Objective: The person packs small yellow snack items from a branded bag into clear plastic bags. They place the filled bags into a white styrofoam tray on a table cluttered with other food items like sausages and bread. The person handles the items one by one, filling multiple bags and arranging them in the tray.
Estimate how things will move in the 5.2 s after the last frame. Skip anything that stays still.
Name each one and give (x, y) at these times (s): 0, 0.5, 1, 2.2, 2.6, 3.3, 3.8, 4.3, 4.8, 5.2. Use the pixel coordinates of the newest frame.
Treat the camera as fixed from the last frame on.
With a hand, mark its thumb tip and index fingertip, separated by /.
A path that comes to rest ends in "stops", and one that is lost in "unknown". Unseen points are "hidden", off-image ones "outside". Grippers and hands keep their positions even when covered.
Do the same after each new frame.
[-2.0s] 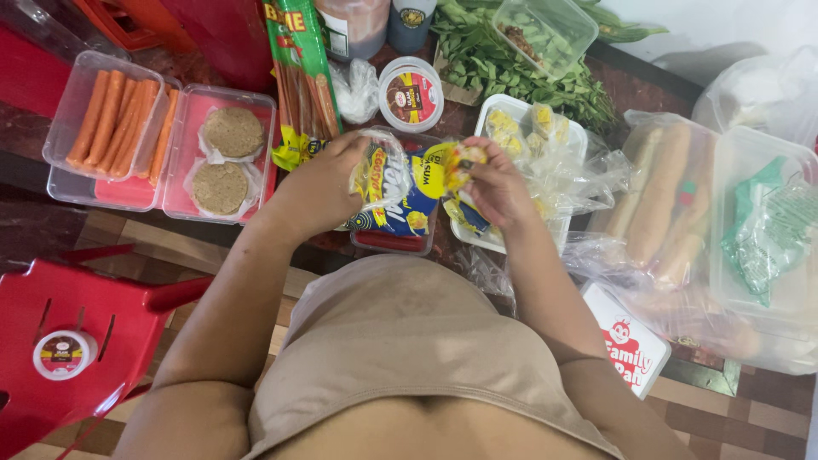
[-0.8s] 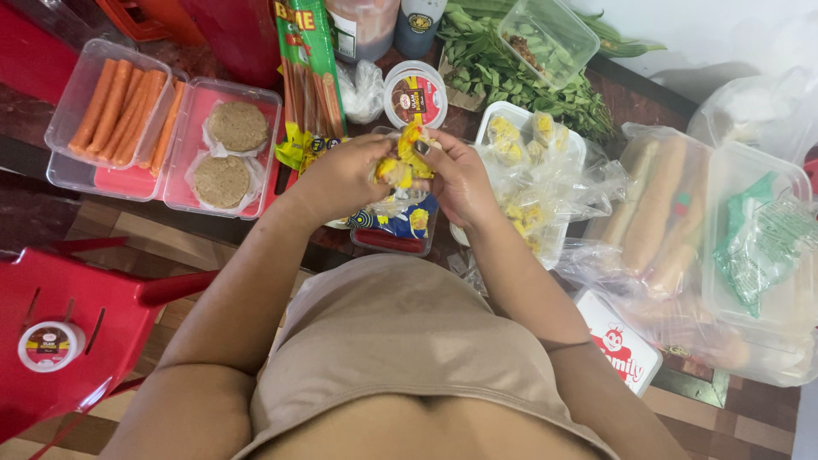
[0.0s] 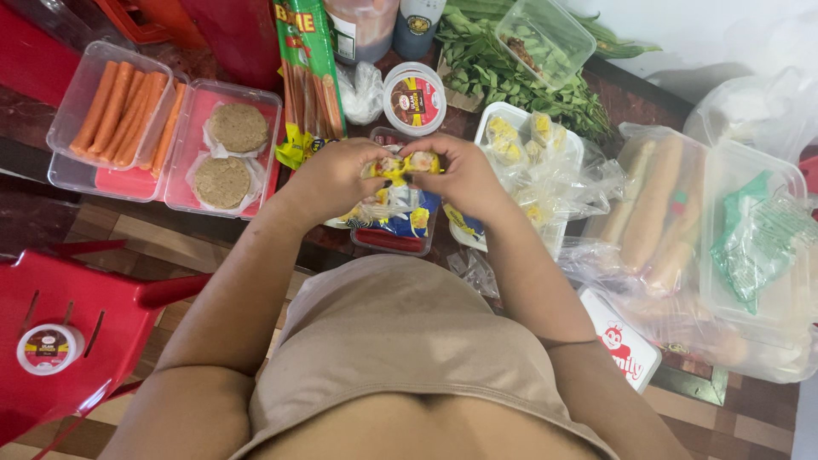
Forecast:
clear plastic bag of dumplings: (389, 183) (390, 165) (402, 157) (478, 95) (573, 151) (602, 193) (561, 212) (551, 205) stops
blue and yellow siomai package: (394, 212) (394, 212) (394, 212) (394, 212) (394, 212) (394, 212) (394, 212) (391, 196) (387, 189) (425, 207)
yellow dumpling: (423, 162) (446, 148) (511, 160) (493, 175) (506, 255) (540, 287) (531, 284) (534, 279) (529, 269) (530, 271)
left hand: (384, 184)/(389, 158) (367, 174)/(385, 122) (370, 172)/(398, 114) (436, 1)/outside (537, 149)/(585, 98) (577, 178)/(622, 134) (516, 218)/(547, 189) (456, 211)/(463, 195) (431, 209)/(446, 174) (526, 194)/(538, 181)
right hand: (412, 178)/(405, 155) (445, 154)/(436, 131) (513, 161)/(508, 141) (516, 168)/(476, 144) (513, 252)/(497, 226) (545, 284)/(536, 260) (536, 280)/(527, 258) (540, 276)/(533, 254) (535, 266)/(526, 243) (535, 269)/(526, 246)

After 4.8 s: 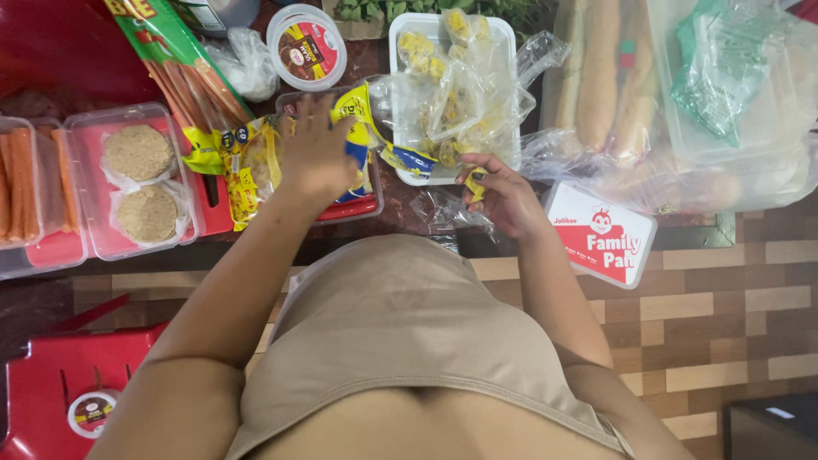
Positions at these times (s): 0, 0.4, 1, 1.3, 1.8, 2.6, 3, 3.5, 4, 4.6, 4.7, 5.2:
clear plastic bag of dumplings: (456, 103) (467, 106) (432, 70) (426, 78) stops
clear plastic bag: (449, 213) (449, 213) (449, 213) (449, 213) (449, 213) (470, 211) (422, 173) (410, 127) (430, 145) (414, 161) (410, 160) (364, 185)
blue and yellow siomai package: (294, 160) (342, 163) (342, 163) (342, 163) (297, 152) (303, 151) stops
yellow dumpling: (474, 185) (476, 186) (495, 197) (492, 195) (502, 189) (539, 204) (460, 180) (471, 118) (491, 110) (445, 149) (441, 145) hidden
left hand: (351, 162)/(350, 118) (445, 105)/(454, 84) (380, 11)/(388, 8) (387, 44)/(381, 7) (336, 196)/(322, 188) (437, 225)/(455, 204) (381, 203)/(402, 134) (374, 164)/(337, 58) (412, 127)/(422, 113) (424, 142)/(407, 133) (412, 139)/(401, 124) (362, 177)/(340, 147)
right hand: (478, 179)/(463, 158) (481, 182)/(465, 162) (500, 191)/(484, 172) (497, 188)/(483, 169) (500, 203)/(490, 181) (533, 189)/(519, 190) (486, 151)/(427, 155) (453, 142)/(453, 136) (466, 139)/(474, 129) (436, 121)/(432, 122) (431, 119)/(427, 118) (361, 149)/(357, 150)

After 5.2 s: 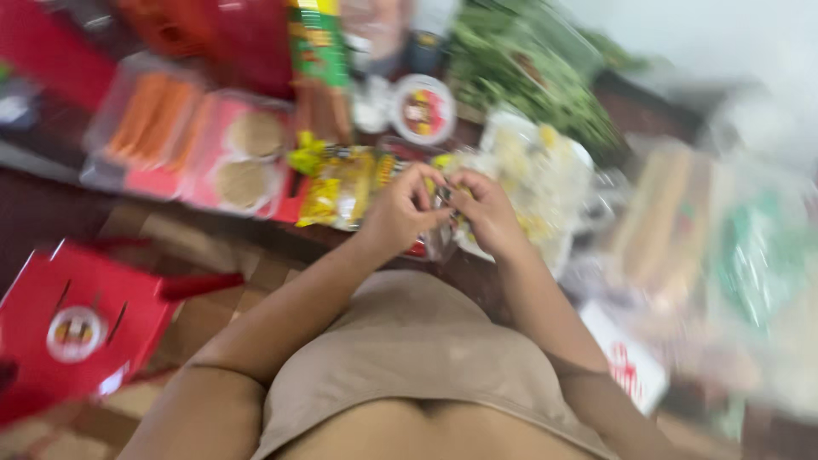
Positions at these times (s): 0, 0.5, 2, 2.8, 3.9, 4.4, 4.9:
clear plastic bag: (441, 224) (370, 267) (407, 185) (363, 173) (350, 179) (363, 176) (375, 178)
blue and yellow siomai package: (358, 187) (358, 187) (358, 187) (358, 187) (363, 233) (370, 232) (371, 231)
yellow dumpling: hidden hidden (431, 177) (344, 175) (335, 196) (341, 191) (354, 193)
left hand: (443, 216)/(438, 186) (333, 252)/(305, 217) (392, 207)/(410, 158) (329, 193)/(364, 127) (312, 202)/(344, 132) (324, 194)/(360, 122) (337, 196)/(376, 127)
right hand: (449, 195)/(444, 194) (344, 226)/(329, 220) (432, 204)/(430, 161) (423, 226)/(416, 211) (384, 217)/(372, 202) stops

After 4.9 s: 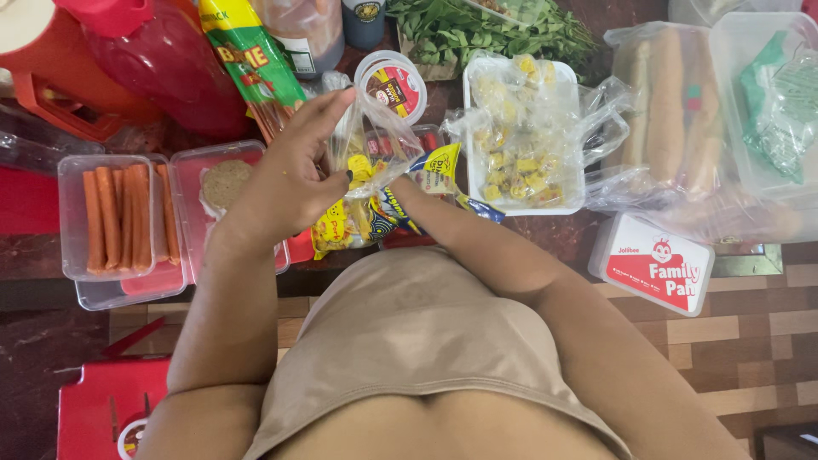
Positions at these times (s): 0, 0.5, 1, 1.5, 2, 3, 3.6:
clear plastic bag: (373, 146) (363, 148) (349, 157) (334, 155) (347, 151) (319, 141) (339, 144)
blue and yellow siomai package: (381, 207) (386, 201) (384, 204) (371, 193) (358, 206) (364, 194) (358, 199)
yellow dumpling: (359, 169) (350, 169) (336, 178) (328, 179) (341, 183) hidden hidden
yellow dumpling: hidden hidden hidden hidden (390, 121) (325, 129) hidden
left hand: (343, 178)/(355, 90) (333, 180)/(340, 95) (324, 188)/(326, 104) (308, 184)/(304, 102) (324, 171)/(324, 89) (311, 157)/(277, 80) (342, 167)/(325, 86)
right hand: (386, 189)/(370, 178) (391, 191)/(375, 178) (420, 192)/(406, 176) (408, 202)/(400, 191) (379, 144)/(385, 107) (398, 195)/(379, 177) (429, 155)/(410, 134)

